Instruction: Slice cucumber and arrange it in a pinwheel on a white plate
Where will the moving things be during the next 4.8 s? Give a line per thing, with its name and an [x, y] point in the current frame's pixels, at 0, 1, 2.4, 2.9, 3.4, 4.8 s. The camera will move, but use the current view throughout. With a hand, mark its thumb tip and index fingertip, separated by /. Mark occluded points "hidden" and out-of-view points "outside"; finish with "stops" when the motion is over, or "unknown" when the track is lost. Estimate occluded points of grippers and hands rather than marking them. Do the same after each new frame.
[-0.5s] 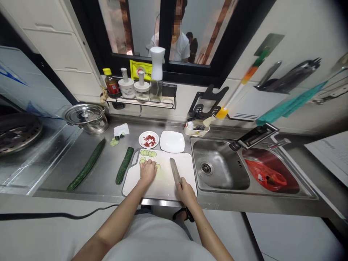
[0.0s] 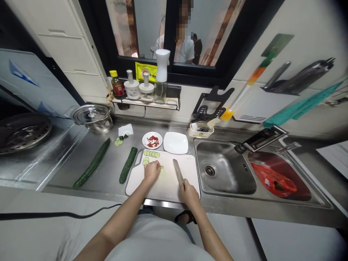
kitchen knife: [179, 176] [179, 175] [179, 175] [178, 175] [179, 175] [171, 184]
cucumber slice: [161, 167] [145, 166] hidden hidden hidden hidden
cucumber slice: [157, 155] [157, 155] [158, 154] [159, 157] [161, 167] [160, 168]
left hand: [159, 167]/[159, 167] [142, 166]/[143, 165] [156, 154]/[157, 153] [158, 157]/[157, 157] [158, 166]/[158, 165] [157, 164]/[157, 162]
right hand: [183, 184]/[182, 185] [183, 183]/[182, 184] [182, 183]/[181, 183] [182, 183]/[182, 183] [183, 183]/[182, 183] [176, 192]/[175, 191]

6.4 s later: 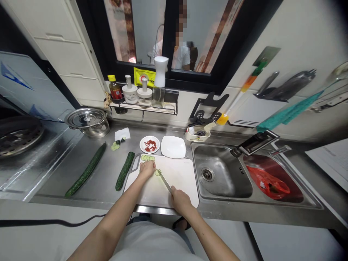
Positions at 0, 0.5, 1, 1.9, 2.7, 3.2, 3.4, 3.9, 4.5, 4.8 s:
kitchen knife: [169, 188] [168, 185] [169, 183] [172, 187] [174, 178] stops
cucumber slice: [158, 173] [158, 173] [158, 173] [158, 173] [158, 173] [160, 172] [160, 173] [161, 179] [143, 175] [143, 176]
left hand: [154, 169]/[154, 167] [154, 169]/[154, 168] [154, 169]/[155, 168] [154, 169]/[155, 168] [155, 168]/[156, 168] [157, 169]/[158, 170] [157, 170]/[158, 170] [160, 178]/[160, 179] [141, 174]/[141, 175] [139, 174]/[140, 175]
right hand: [175, 194]/[172, 191] [176, 192]/[172, 190] [177, 190]/[173, 188] [179, 194]/[177, 194] [179, 186]/[177, 185] stops

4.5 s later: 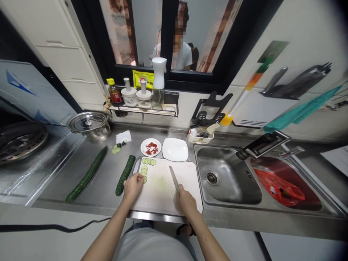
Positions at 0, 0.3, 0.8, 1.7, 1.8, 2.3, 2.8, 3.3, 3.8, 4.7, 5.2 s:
kitchen knife: [176, 183] [175, 182] [176, 182] [176, 181] [175, 182] [176, 182] [176, 182] [175, 182] [172, 192] [170, 193] [169, 191]
cucumber slice: [153, 162] [153, 162] [153, 162] [153, 162] [153, 163] [155, 164] [159, 177] stops
left hand: [142, 178]/[142, 179] [140, 179]/[141, 180] [143, 174]/[143, 172] [152, 164]/[151, 162] [152, 163]/[151, 162] [152, 164]/[153, 163] [158, 174]/[161, 177] [156, 171]/[158, 172] stops
right hand: [180, 191]/[179, 189] [181, 191]/[179, 190] [182, 192]/[179, 189] [182, 192]/[179, 189] [181, 192]/[179, 189] [181, 192]/[179, 189] [182, 192]/[179, 190] [181, 192]/[179, 191] [178, 200]/[177, 200] [178, 202]/[175, 200] [177, 200]/[173, 196]

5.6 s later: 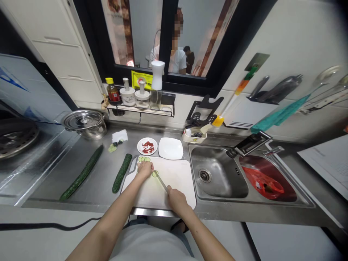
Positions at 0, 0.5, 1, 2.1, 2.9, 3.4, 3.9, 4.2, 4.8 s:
kitchen knife: [165, 187] [167, 189] [165, 187] [166, 183] [174, 184] stops
cucumber slice: [155, 173] [155, 173] [155, 173] [155, 173] [157, 174] [141, 181] [139, 182] hidden hidden
left hand: [151, 170]/[153, 170] [151, 170]/[153, 170] [151, 170]/[153, 170] [151, 170]/[153, 170] [154, 171]/[155, 172] [138, 179]/[140, 175] [136, 179]/[138, 174] [141, 173]/[142, 169] [147, 161]/[146, 158]
right hand: [172, 194]/[169, 191] [174, 198]/[171, 195] [173, 195]/[169, 192] [176, 188]/[171, 186] [179, 191]/[178, 193] [177, 190]/[176, 191] stops

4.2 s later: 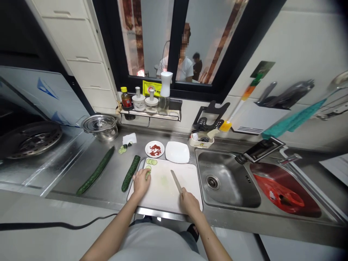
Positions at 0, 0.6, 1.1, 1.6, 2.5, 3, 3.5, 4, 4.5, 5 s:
kitchen knife: [178, 184] [179, 185] [178, 184] [178, 184] [176, 187] [173, 190] [171, 188] [171, 187] [172, 188] [174, 192]
cucumber slice: [154, 162] [155, 162] [160, 170] [163, 175] stops
left hand: [148, 174]/[150, 171] [154, 163]/[153, 160] [157, 169]/[158, 167] [159, 171]/[162, 170] stops
right hand: [183, 193]/[182, 193] [185, 193]/[182, 193] [185, 192]/[182, 191] [185, 193]/[182, 191] [180, 192]/[179, 192] [179, 197]/[177, 196] [179, 197]/[175, 193] [178, 195]/[174, 191] [180, 197]/[176, 194] [182, 200]/[178, 197]

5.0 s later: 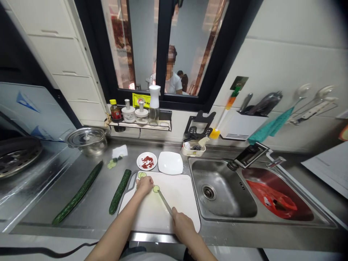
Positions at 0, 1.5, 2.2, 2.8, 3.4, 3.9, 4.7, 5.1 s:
kitchen knife: [168, 207] [167, 200] [181, 196] stops
cucumber slice: [156, 188] [156, 188] [157, 189] [156, 190] [141, 201] [137, 202] stops
left hand: [152, 185]/[152, 184] [152, 185]/[152, 184] [154, 185]/[154, 184] [154, 187]/[155, 187] [137, 199]/[137, 198] [133, 200]/[134, 198] [133, 201]/[135, 202] [140, 183]/[140, 178]
right hand: [177, 217]/[173, 213] [176, 206]/[171, 204] [185, 204]/[184, 205] stops

